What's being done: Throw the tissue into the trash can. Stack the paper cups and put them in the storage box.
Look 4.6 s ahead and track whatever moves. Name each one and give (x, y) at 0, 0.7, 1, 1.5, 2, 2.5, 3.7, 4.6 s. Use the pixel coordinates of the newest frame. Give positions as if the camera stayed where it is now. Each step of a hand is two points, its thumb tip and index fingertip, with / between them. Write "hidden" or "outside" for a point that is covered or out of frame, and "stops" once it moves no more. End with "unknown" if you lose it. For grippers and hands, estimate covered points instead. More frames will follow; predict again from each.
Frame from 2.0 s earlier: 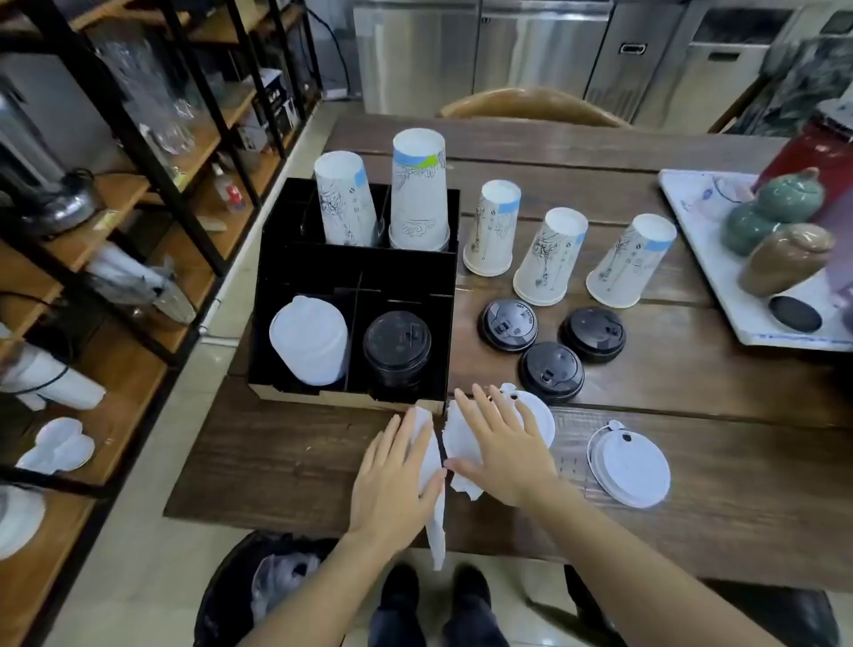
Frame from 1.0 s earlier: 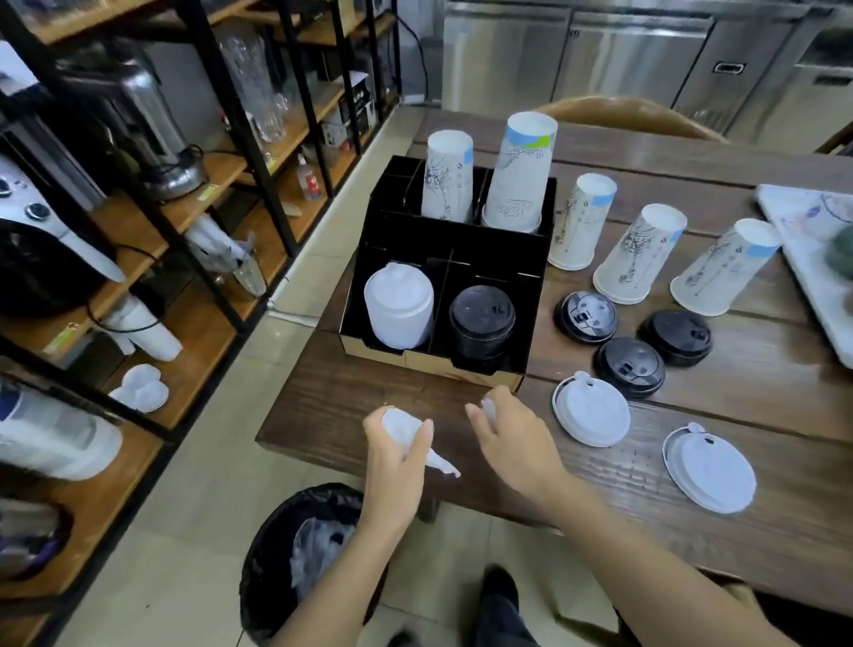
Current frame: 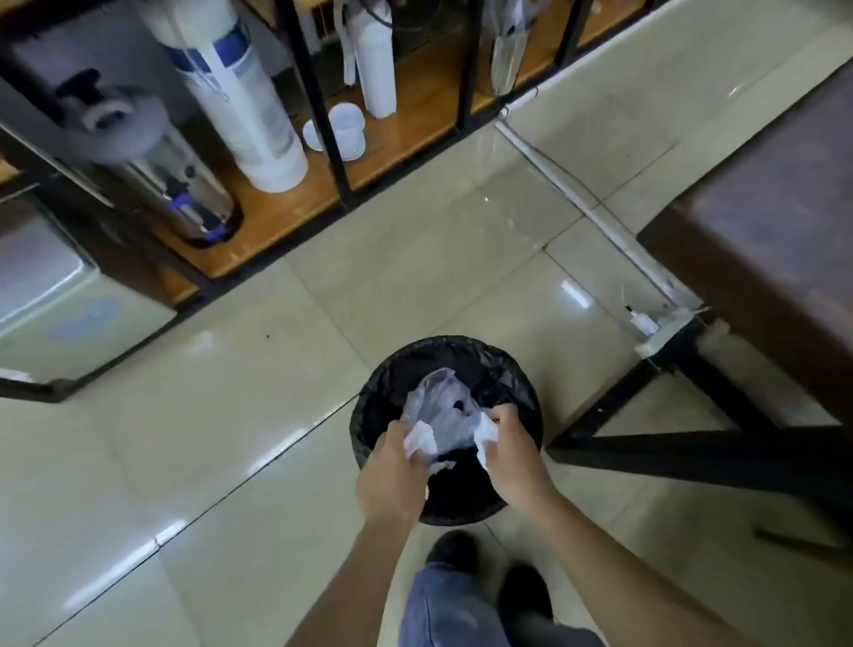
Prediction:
long white tissue: (421, 440) (444, 502) (444, 502) hidden hidden hidden hidden hidden
crumpled white tissue: (485, 435) (488, 489) (488, 489) hidden hidden hidden hidden hidden
left hand: (413, 445)/(407, 424) (437, 403)/(389, 339) (521, 68)/outside unknown
right hand: (490, 440)/(488, 423) (430, 436)/(462, 318) (533, 220)/outside unknown

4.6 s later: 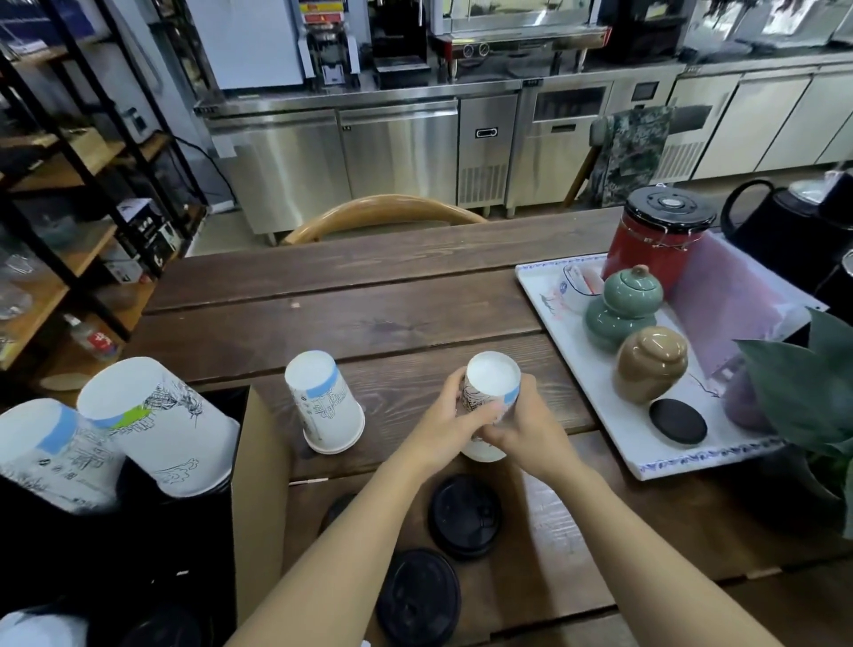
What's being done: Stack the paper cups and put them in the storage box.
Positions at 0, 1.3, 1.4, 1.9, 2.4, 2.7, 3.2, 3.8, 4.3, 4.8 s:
white paper cup with blue band: (489, 398) (376, 265) (391, 270) (413, 368) (411, 357) (375, 291) (291, 326) (329, 386) (325, 285) (110, 239)
white paper cup with blue band: (485, 443) (485, 443) (485, 443) (485, 443) (401, 395) (350, 340) hidden hidden hidden hidden
white paper cup with blue band: (324, 402) (324, 402) (324, 402) (324, 402) (324, 402) (324, 402) (324, 402) (324, 402) (319, 350) (112, 361)
left hand: (503, 405)/(485, 367) (350, 279)/(347, 246) (367, 284)/(365, 252) (375, 355)/(390, 352) (375, 349)/(389, 345) (311, 290)/(346, 283) (257, 325)/(291, 322) (283, 381)/(302, 391) (271, 291)/(304, 289) outside/(96, 257)
right hand: (473, 427)/(494, 377) (353, 302)/(370, 243) (371, 306)/(389, 252) (401, 413)/(415, 373) (381, 407)/(411, 353) (361, 353)/(375, 285) (296, 387)/(295, 322) (329, 440)/(327, 374) (307, 365)/(325, 287) (89, 372)/(136, 243)

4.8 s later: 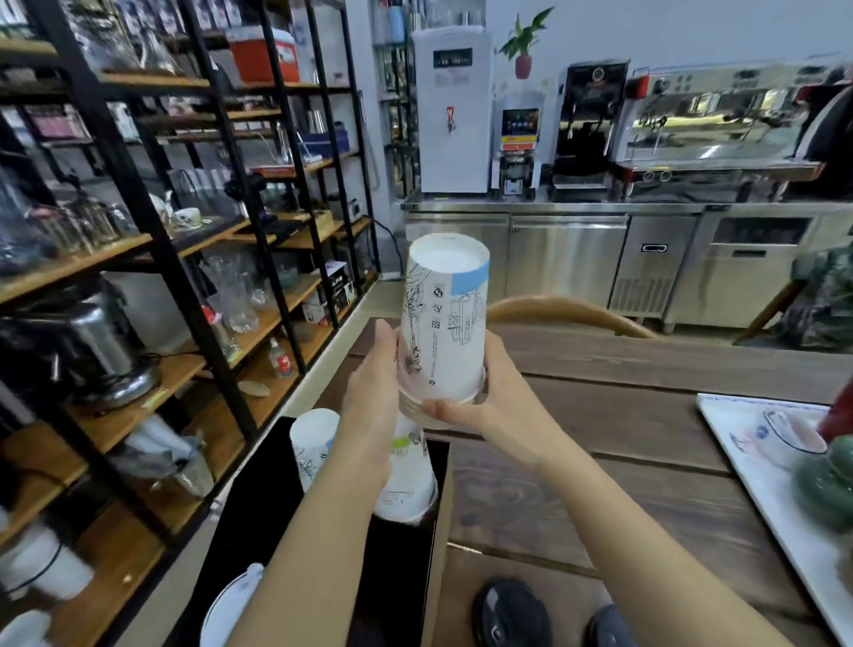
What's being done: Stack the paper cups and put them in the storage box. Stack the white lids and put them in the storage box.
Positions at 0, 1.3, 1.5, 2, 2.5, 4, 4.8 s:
white paper cup with blue band: (444, 320) (394, 430) stops
left hand: (386, 320)/(435, 331) (369, 439)/(365, 430) (423, 542)/(393, 469) outside outside outside outside
right hand: (420, 407)/(449, 323) (405, 506)/(461, 426) (461, 530)/(520, 457) outside outside outside outside

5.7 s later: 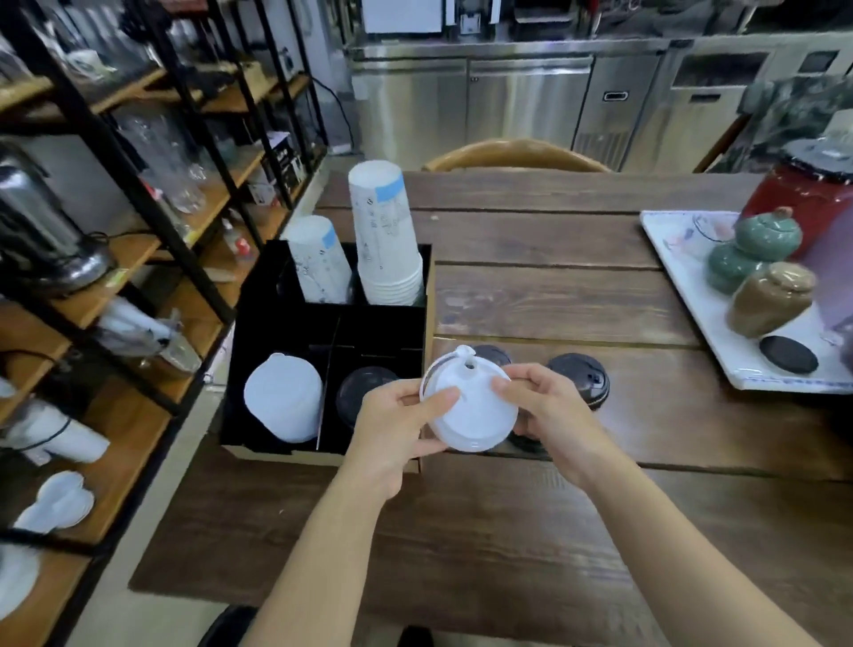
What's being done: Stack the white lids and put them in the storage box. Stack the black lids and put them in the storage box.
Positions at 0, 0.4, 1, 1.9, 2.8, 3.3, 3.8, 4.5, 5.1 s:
white plastic lid: (469, 402) (323, 376) (276, 381) (281, 383) (275, 389) stops
white plastic lid: (469, 410) (315, 381) (266, 385) (268, 385) hidden hidden hidden hidden hidden
black plastic lid: (530, 419) (530, 419) (530, 419) (530, 419) (530, 419) (532, 412) (541, 405) (617, 390) (601, 377)
black plastic lid: (578, 380) (578, 380) (578, 380) (578, 380) (578, 380) (578, 380) (578, 380) (584, 363) (580, 388)
left hand: (459, 391)/(457, 386) (302, 372)/(300, 378) (257, 379)/(246, 382) (252, 367)/(246, 389) (460, 356)/(456, 334) (531, 415)/(497, 416) (533, 398)/(517, 372) (580, 336)/(583, 324) (546, 349)/(533, 381)
right hand: (492, 377)/(488, 377) (344, 351)/(347, 352) (297, 360)/(305, 370) (296, 358)/(310, 376) (487, 341)/(486, 350) (534, 419)/(558, 390) (551, 405)/(561, 398) (629, 394)/(621, 386) (613, 380)/(611, 361)

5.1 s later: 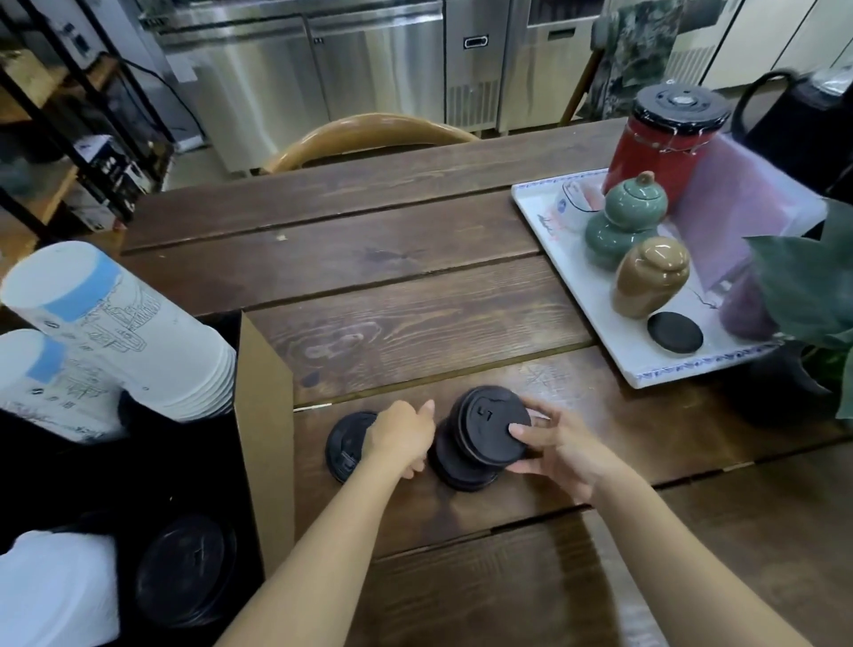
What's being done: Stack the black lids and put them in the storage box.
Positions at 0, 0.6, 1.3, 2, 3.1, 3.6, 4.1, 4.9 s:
black plastic lid: (492, 426) (474, 407) (470, 445) (453, 429) (426, 457) (414, 472) (419, 463) (274, 456)
black plastic lid: (461, 456) (461, 456) (461, 456) (450, 440) (422, 469) (414, 483) (420, 476) (276, 475)
black plastic lid: (353, 446) (353, 446) (353, 446) (353, 446) (353, 446) (353, 446) (425, 487) (306, 471)
left hand: (427, 400)/(421, 439) (452, 398)/(444, 392) (453, 424)/(432, 416) (427, 404)/(418, 409) (372, 439)/(384, 458) (413, 463)/(394, 462) (416, 460)/(397, 449) (258, 430)/(252, 429)
right hand: (504, 429)/(500, 399) (496, 410)/(494, 423) (493, 428)/(506, 438) (462, 436)/(467, 401) (437, 456)/(427, 436) (407, 466)/(418, 438) (414, 446)/(423, 442) (286, 417)/(295, 411)

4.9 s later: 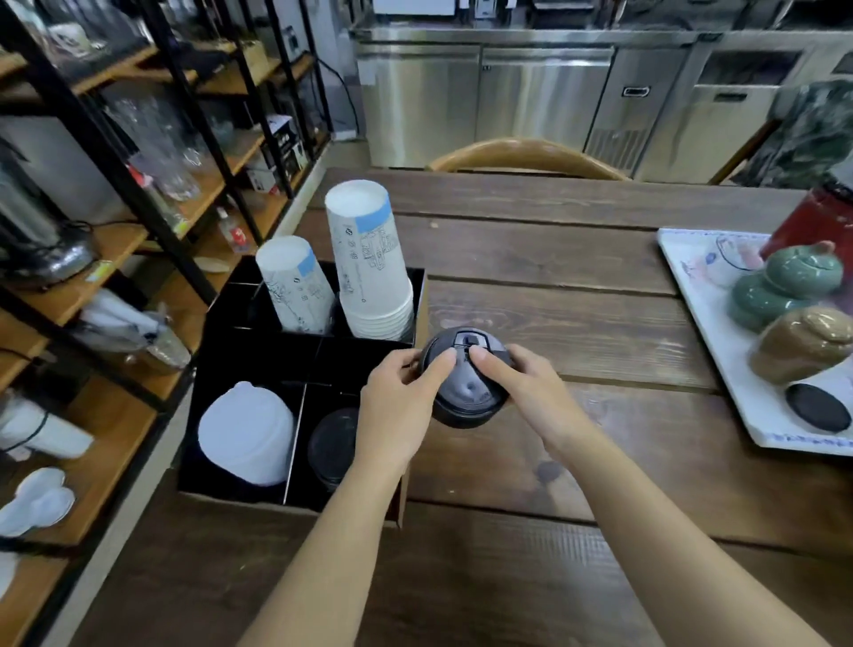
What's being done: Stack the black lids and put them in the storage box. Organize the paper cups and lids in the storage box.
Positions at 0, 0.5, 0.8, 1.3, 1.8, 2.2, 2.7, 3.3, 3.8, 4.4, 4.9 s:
black plastic lid: (467, 371) (354, 416) (326, 423) (328, 434) stops
black plastic lid: (467, 384) (362, 427) (335, 435) (337, 446) hidden hidden hidden hidden hidden hidden hidden
black plastic lid: (467, 399) (366, 442) (339, 449) (339, 459) hidden hidden hidden hidden hidden hidden hidden
short stack of paper cups: (296, 285) (296, 285) (296, 285) (296, 285) (296, 285) (296, 285) (296, 285) (296, 285) (291, 280) (284, 279) (277, 286)
left hand: (457, 349)/(447, 349) (333, 395)/(333, 398) (311, 400)/(315, 403) (316, 409)/(312, 407) (282, 315)/(289, 309) (324, 208)/(329, 188) (332, 214)/(337, 191) (241, 204)/(261, 206) (249, 232)/(287, 245) (249, 234)/(283, 244) (281, 341)/(288, 327)
right hand: (470, 350)/(466, 351) (352, 391)/(369, 406) (332, 407)/(360, 408) (335, 418)/(371, 411) (374, 328)/(394, 308) (338, 275)/(350, 206) (345, 279)/(360, 212) (304, 288)/(301, 261) (262, 311)/(292, 263) (268, 323)/(288, 270) (347, 349)/(349, 335)

